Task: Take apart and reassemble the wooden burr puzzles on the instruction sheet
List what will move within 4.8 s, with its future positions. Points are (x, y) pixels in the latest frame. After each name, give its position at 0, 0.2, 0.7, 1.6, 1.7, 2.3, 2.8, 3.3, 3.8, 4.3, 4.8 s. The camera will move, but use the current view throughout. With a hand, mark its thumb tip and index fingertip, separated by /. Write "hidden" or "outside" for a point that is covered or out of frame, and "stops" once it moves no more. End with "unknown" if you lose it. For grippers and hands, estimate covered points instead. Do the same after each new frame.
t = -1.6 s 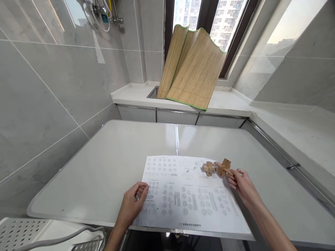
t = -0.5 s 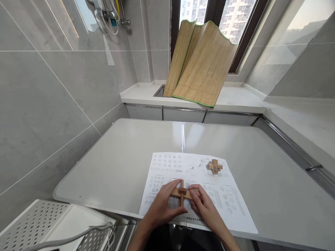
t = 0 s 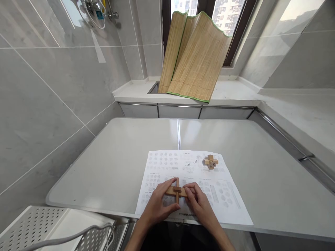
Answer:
slotted flat wooden puzzle plank: (177, 192) (175, 194) (175, 191) (172, 195) (172, 196) (183, 201) (167, 192) (162, 189) (170, 198) (171, 204) (176, 201)
notched flat wooden puzzle plank: hidden hidden hidden hidden hidden (195, 196) (193, 190) (182, 189) (183, 186) stops
notched flat wooden puzzle plank: hidden hidden (179, 194) (177, 195) (177, 194) (185, 197) (168, 191) (163, 190) (171, 196) (170, 193) (173, 190)
left hand: (182, 207)/(177, 178) (178, 199)/(174, 175) (184, 208)/(179, 175) (181, 211)/(177, 178) (182, 211)/(177, 178) (188, 215)/(185, 179) (174, 203)/(167, 185) (167, 196)/(164, 187) (174, 212)/(172, 196) (174, 207)/(172, 196) (177, 207)/(177, 191)
right hand: (187, 188)/(183, 191) (184, 193)/(182, 193) (187, 194)/(182, 191) (186, 199)/(183, 197) (188, 199)/(183, 192) (204, 201)/(189, 182) (190, 201)/(191, 180) (177, 198)/(180, 181) (181, 202)/(177, 202) (181, 206)/(177, 207) (188, 198)/(184, 202)

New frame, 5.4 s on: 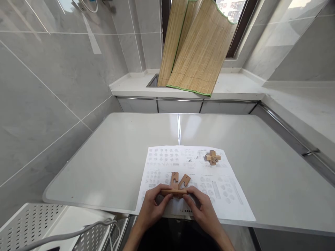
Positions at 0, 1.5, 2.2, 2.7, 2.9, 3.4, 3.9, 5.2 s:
slotted flat wooden puzzle plank: (174, 192) (175, 197) (175, 197) (178, 201) (178, 210) (195, 199) (194, 196) (161, 155)
notched flat wooden puzzle plank: (184, 182) (184, 182) (184, 182) (184, 182) (184, 182) (184, 182) (184, 182) (156, 154)
notched flat wooden puzzle plank: (174, 183) (173, 185) (175, 185) (173, 187) (170, 186) (164, 183) (177, 176) (150, 152)
left hand: (172, 195)/(173, 191) (175, 199)/(172, 199) (175, 198)/(174, 200) (175, 207)/(180, 193) (175, 204)/(183, 202) (163, 188)/(167, 183) (175, 177)/(176, 179) (171, 171)/(173, 161)
right hand: (185, 195)/(180, 194) (180, 200)/(179, 197) (179, 201)/(178, 199) (183, 203)/(182, 207) (186, 207)/(183, 214) (208, 202)/(204, 213) (200, 188)/(198, 186) (205, 193)/(200, 193)

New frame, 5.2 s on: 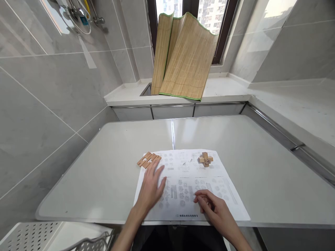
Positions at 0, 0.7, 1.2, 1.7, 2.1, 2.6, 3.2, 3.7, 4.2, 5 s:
small chunky wooden burr puzzle: (205, 160) (205, 160) (205, 160) (205, 159) (204, 159) (187, 179) (170, 192) (166, 197) (166, 199) (167, 193)
left hand: (164, 177)/(166, 166) (168, 188)/(172, 190) (168, 189)/(172, 190) (169, 189)/(172, 190) (168, 189)/(172, 190) (168, 189)/(172, 191) (171, 199)/(171, 185) (170, 206)/(171, 189) (171, 211)/(171, 190) (172, 206)/(169, 181)
right hand: (198, 196)/(194, 197) (197, 183)/(195, 181) (196, 176)/(201, 159) (196, 173)/(201, 156) (198, 171)/(200, 159) (189, 179)/(190, 182) (176, 190)/(176, 191) (171, 200)/(168, 205) (169, 204)/(164, 210) (172, 195)/(173, 194)

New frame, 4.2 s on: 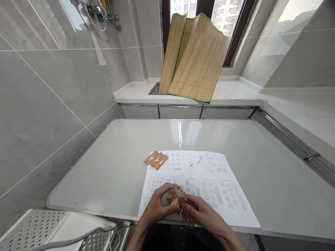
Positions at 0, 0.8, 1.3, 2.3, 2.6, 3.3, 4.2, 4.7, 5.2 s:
small chunky wooden burr puzzle: (177, 197) (177, 192) (176, 192) (175, 198) (176, 199) (175, 197) (174, 197) (168, 195) (171, 191)
left hand: (182, 209)/(181, 189) (182, 204)/(179, 179) (184, 208)/(178, 181) (181, 202)/(180, 201) (181, 204)/(180, 201) (185, 204)/(183, 193) (171, 189)/(179, 189) (161, 186)/(169, 188) (166, 187)/(172, 180)
right hand: (180, 202)/(175, 208) (182, 194)/(182, 193) (185, 191)/(184, 187) (183, 195)/(179, 193) (181, 195)/(178, 192) (183, 194)/(175, 184) (174, 203)/(178, 186) (186, 197)/(192, 183) (183, 197)/(182, 186)

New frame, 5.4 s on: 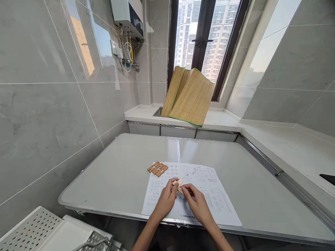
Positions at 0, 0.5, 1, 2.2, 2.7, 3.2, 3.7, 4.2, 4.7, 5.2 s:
slotted flat wooden puzzle plank: (162, 171) (162, 171) (162, 171) (162, 171) (162, 171) (162, 171) (162, 171) (163, 169) (173, 173) (190, 187)
notched flat wooden puzzle plank: (158, 169) (158, 169) (158, 169) (158, 169) (158, 169) (158, 169) (158, 169) (159, 167) (169, 171) (186, 181)
notched flat wooden puzzle plank: (153, 167) (153, 167) (153, 167) (153, 167) (153, 167) (153, 167) (153, 167) (156, 164) (166, 168) (180, 177)
small chunky wooden burr puzzle: (178, 185) (190, 187) (196, 186) (192, 190) (194, 190) (155, 179) (153, 180) stops
left hand: (179, 183)/(181, 181) (189, 188)/(187, 176) (193, 189)/(189, 179) (190, 199)/(187, 182) (200, 202)/(196, 186) (160, 180)/(153, 172) (157, 184)/(147, 171) (161, 174)/(158, 164) (171, 178)/(168, 169) (181, 179)/(176, 180)
right hand: (182, 188)/(179, 191) (194, 189)/(193, 188) (200, 188)/(199, 189) (202, 191)/(199, 193) (205, 191)/(201, 194) (204, 192)/(201, 196) (204, 192)/(201, 197) (204, 193)/(201, 197) (205, 192)/(201, 196) (196, 193)/(199, 184)

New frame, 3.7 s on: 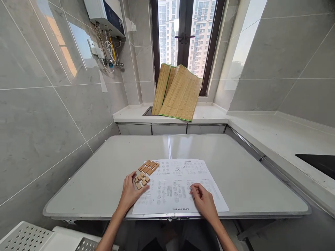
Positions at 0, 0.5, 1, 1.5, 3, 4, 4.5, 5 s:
slotted flat wooden puzzle plank: (153, 169) (154, 168) (163, 171) (180, 182) (178, 182) (180, 183) (179, 184) (177, 184)
notched flat wooden puzzle plank: (149, 167) (149, 166) (160, 169) (176, 177) (171, 181) (172, 183) stops
notched flat wooden puzzle plank: (144, 165) (146, 164) (156, 166) (170, 174) hidden hidden hidden hidden
left hand: (147, 184)/(137, 172) (151, 173)/(148, 164) (161, 176)/(158, 168) (170, 175)/(167, 177) (166, 181)/(166, 187) (167, 182)/(168, 188) stops
right hand: (192, 186)/(190, 190) (192, 186)/(190, 190) (192, 186)/(190, 190) (185, 187)/(188, 179) (179, 193)/(178, 173) (187, 193)/(172, 180) (187, 193)/(172, 178) (185, 192)/(169, 179)

